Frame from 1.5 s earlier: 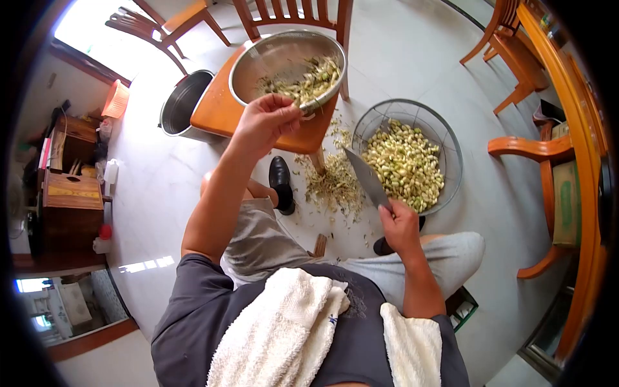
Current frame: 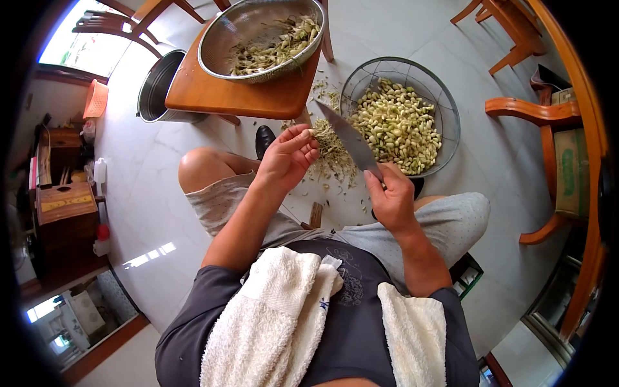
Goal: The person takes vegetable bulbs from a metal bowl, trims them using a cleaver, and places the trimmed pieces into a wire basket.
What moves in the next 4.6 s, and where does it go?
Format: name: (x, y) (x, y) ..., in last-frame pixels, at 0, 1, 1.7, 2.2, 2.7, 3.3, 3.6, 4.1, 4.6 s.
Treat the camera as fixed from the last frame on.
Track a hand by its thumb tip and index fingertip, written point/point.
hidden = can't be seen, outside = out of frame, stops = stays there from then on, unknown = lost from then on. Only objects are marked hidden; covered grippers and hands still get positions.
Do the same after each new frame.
steel cleaver: (350, 141) (332, 153) (345, 156) (345, 182) (336, 181) (332, 180) (334, 179) (358, 135) (328, 154)
plump pale vegetable bulb: hidden hidden hidden hidden hidden hidden (283, 38) (290, 101) (309, 128)
left hand: (304, 131)/(306, 129) (316, 143)/(317, 132) (308, 145)/(310, 142) (402, 104)/(399, 100) (284, 22)/(282, 21) (285, 42)/(286, 34) (283, 35)/(279, 31) (277, 98)/(291, 97) (316, 148)/(321, 148)
right hand: (370, 174)/(368, 163) (367, 183)/(364, 166) (369, 182)/(368, 180) (360, 195)/(363, 195) (359, 198)/(361, 198) (356, 198)/(357, 196) (357, 197)/(358, 195) (376, 170)/(377, 155) (368, 183)/(365, 162)

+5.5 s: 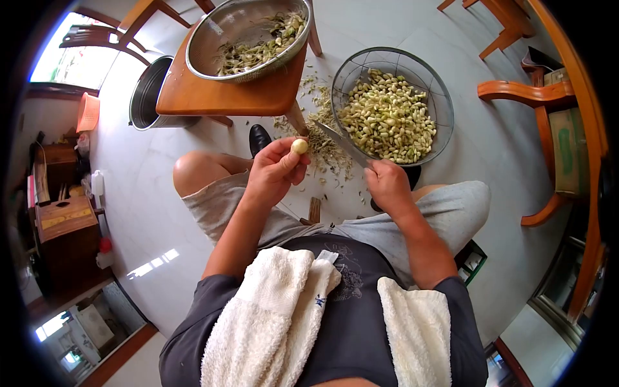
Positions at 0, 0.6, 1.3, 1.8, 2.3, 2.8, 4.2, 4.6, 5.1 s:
steel cleaver: (344, 145) (342, 139) (320, 145) (319, 156) (350, 153) (342, 186) (329, 193) (334, 191) (346, 138)
plump pale vegetable bulb: (300, 146) (292, 134) (303, 147) (302, 151) (298, 146) hidden hidden hidden hidden
left hand: (295, 149)/(303, 142) (294, 141)/(300, 129) (310, 149)/(308, 151) (308, 153)/(304, 156) (303, 151)/(301, 146) (396, 101)/(390, 106) (264, 31)/(264, 25) (247, 25)/(249, 21) (257, 104)/(262, 93)
right hand: (369, 169)/(368, 165) (366, 170)/(364, 160) (363, 171)/(357, 159) (361, 175)/(354, 163) (374, 176)/(372, 176) (368, 197)/(366, 198) (358, 202)/(355, 202) (361, 199)/(358, 199) (365, 167)/(370, 165)

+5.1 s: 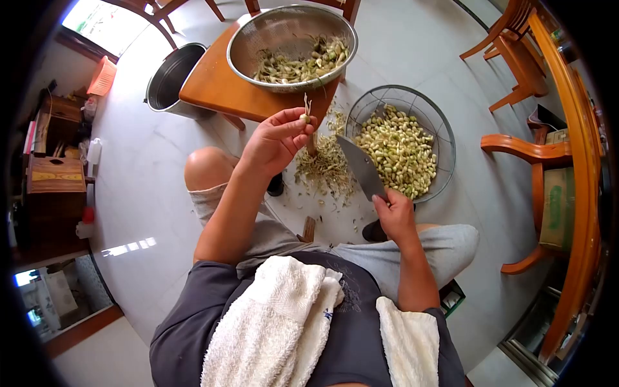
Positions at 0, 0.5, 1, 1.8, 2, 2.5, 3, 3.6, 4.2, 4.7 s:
steel cleaver: (364, 169) (341, 172) (338, 176) (351, 171) (351, 167) (359, 165) (346, 165) (336, 177) (331, 179) (340, 174)
small greenish vegetable bulb: (306, 117) hidden hidden (321, 162) (323, 164) (328, 165) (330, 161) hidden hidden (319, 165)
left hand: (297, 120)/(303, 111) (328, 160)/(329, 151) (329, 167)/(328, 156) (319, 165)/(318, 156) (320, 167)/(321, 153) (324, 168)/(326, 156) (324, 165)/(324, 156) (327, 169)/(324, 157) (323, 166)/(320, 159) (320, 165)/(317, 159)
right hand: (376, 198)/(379, 198) (375, 202)/(372, 184) (373, 203)/(370, 186) (367, 198)/(367, 195) (366, 198)/(367, 194) (373, 197)/(372, 188) (370, 200)/(370, 187) (366, 199)/(365, 187) (361, 201)/(360, 187) (367, 203)/(365, 189)

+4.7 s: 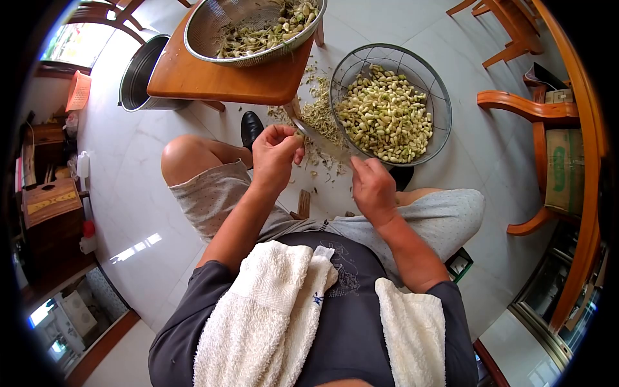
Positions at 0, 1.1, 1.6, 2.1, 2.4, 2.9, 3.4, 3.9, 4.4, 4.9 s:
steel cleaver: (324, 144) (315, 147) (333, 145) (313, 153) (313, 155) (314, 154) (313, 156) (326, 146) (315, 151) (312, 152)

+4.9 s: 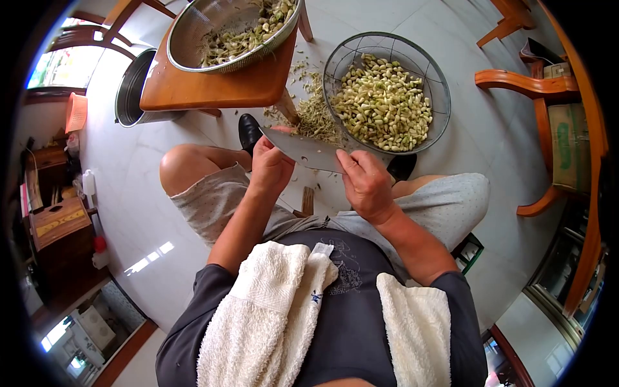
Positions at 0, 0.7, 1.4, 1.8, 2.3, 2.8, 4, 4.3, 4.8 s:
steel cleaver: (304, 150) (307, 147) (303, 151) (334, 139) (366, 105) (443, 97) (406, 95) (382, 106) (311, 135)
small greenish vegetable bulb: hidden hidden hidden (297, 134) (308, 122) hidden hidden hidden hidden
small greenish vegetable bulb: hidden hidden hidden hidden hidden hidden hidden (241, 11) (271, 117)
left hand: (290, 144)/(288, 129) (281, 139)/(283, 124) (283, 142)/(291, 132) (286, 138)/(289, 132) (297, 126)/(304, 118) (396, 83)/(397, 80) (261, 6)/(251, 9) (229, 10)/(240, 6) (281, 123)/(291, 124)
right hand: (348, 172)/(341, 154) (348, 172)/(341, 153) (348, 168)/(342, 150) (356, 160)/(352, 148) (372, 143)/(370, 145) (428, 129)/(424, 129) (401, 133)/(398, 137) (384, 145)/(383, 142) (356, 166)/(351, 145)

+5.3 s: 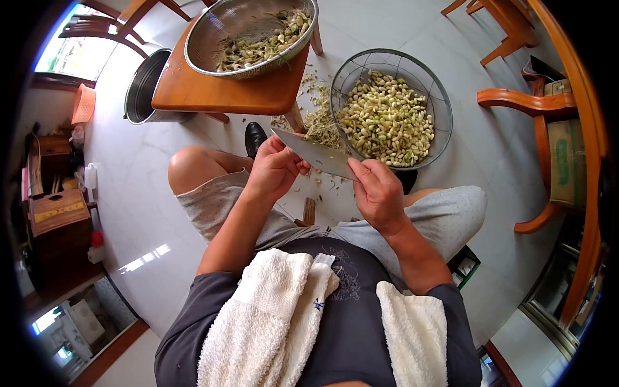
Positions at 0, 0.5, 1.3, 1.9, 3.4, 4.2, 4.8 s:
steel cleaver: (315, 154) (315, 153) (340, 153) (342, 141) (349, 153) (330, 176) (330, 170)
small greenish vegetable bulb: hidden hidden (301, 141) (290, 131) (310, 139) hidden hidden
left hand: (299, 144)/(302, 139) (299, 142)/(303, 139) (293, 144)/(301, 138) (288, 133)/(289, 124) (314, 147)/(305, 136) (282, 8)/(278, 12) (268, 4)/(263, 4)
right hand: (360, 178)/(353, 161) (358, 177)/(353, 161) (364, 179)/(367, 176) (362, 174)/(360, 164) (368, 178)/(371, 181) (354, 193)/(355, 192) (355, 188)/(356, 188)

